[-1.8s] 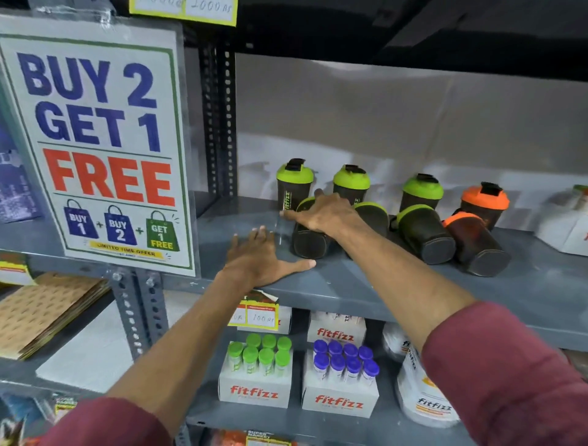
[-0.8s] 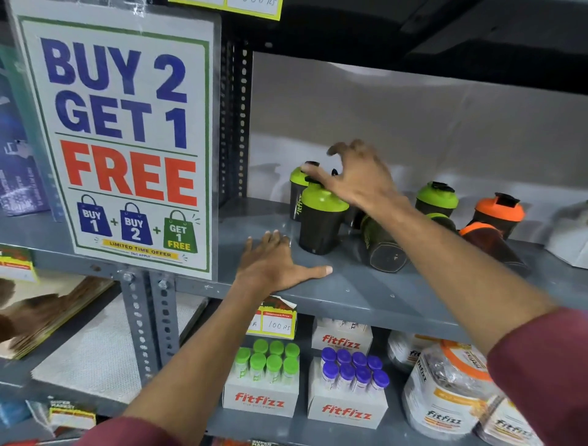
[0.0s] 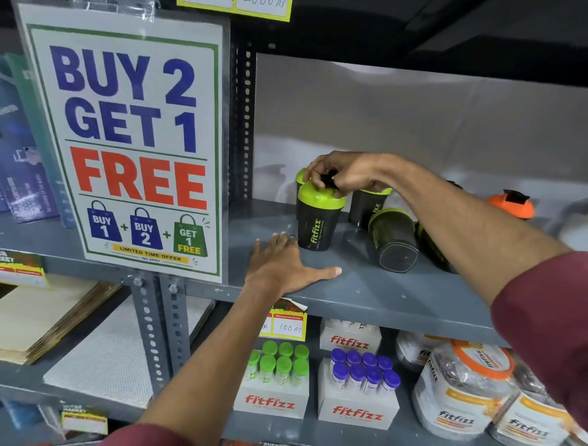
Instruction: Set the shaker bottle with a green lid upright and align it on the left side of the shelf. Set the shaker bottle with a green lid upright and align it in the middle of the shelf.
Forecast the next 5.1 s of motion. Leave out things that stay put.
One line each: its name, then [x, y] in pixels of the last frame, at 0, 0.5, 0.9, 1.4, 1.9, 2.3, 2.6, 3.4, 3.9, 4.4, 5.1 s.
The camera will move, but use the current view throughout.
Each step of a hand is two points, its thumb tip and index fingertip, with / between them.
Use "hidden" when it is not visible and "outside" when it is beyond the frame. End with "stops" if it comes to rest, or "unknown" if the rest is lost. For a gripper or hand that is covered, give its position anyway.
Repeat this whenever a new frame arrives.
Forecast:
black shaker bottle with green lid: [394, 239] [394, 239] [399, 232] [403, 226] [391, 223] [386, 222] stops
black shaker bottle with green lid: [432, 250] [432, 250] [432, 250] [432, 250] [432, 250] [432, 250] [432, 250] [460, 229] [466, 234] [462, 232] [460, 230]
left hand: [340, 270]/[294, 238] [357, 281]/[318, 255] [400, 284]/[356, 252] [402, 284]/[359, 256] [401, 284]/[361, 255] [402, 284]/[363, 256] [457, 302]/[416, 274] [479, 297]/[437, 272] [480, 298]/[439, 275] [479, 297]/[438, 272] [531, 308]/[479, 281]
right hand: [343, 194]/[324, 192] [370, 196]/[387, 183] [375, 223]/[395, 195] [381, 229]/[410, 201] [394, 184]/[398, 185] [425, 175]/[424, 171] [438, 210]/[456, 194] [453, 242]/[478, 194] [468, 249]/[494, 209] [476, 209]/[473, 197] [494, 248]/[505, 234]

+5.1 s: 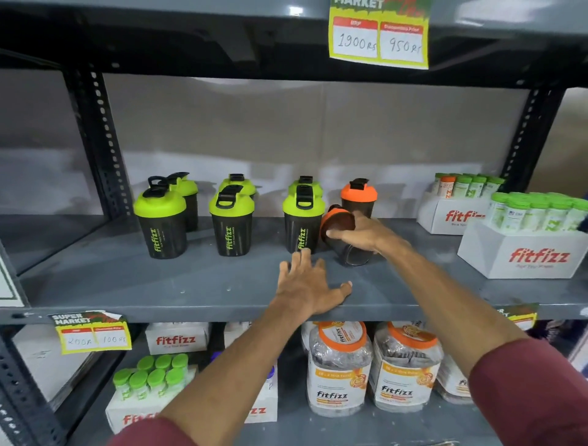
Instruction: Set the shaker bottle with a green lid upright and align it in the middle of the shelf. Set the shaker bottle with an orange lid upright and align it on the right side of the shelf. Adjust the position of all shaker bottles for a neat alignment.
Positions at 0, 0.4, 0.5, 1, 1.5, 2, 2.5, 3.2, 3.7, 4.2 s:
black shaker bottle with orange lid: [345, 236] [370, 222] [372, 223] [382, 221] [378, 220] [372, 223] stops
left hand: [349, 281]/[321, 263] [367, 277]/[337, 260] [367, 277]/[338, 260] [366, 278]/[337, 259] [366, 278]/[336, 261] [368, 277]/[338, 259] [336, 239]/[283, 235] [323, 237]/[284, 230] [321, 247]/[284, 228] [195, 235]/[128, 232]
right hand: [327, 232]/[350, 218] [359, 234]/[383, 210] [360, 239]/[382, 215] [360, 188]/[385, 176] [369, 230]/[377, 191] [377, 233]/[380, 196] [357, 239]/[404, 221] [352, 238]/[387, 225] [322, 246]/[361, 230] [213, 236]/[266, 225]

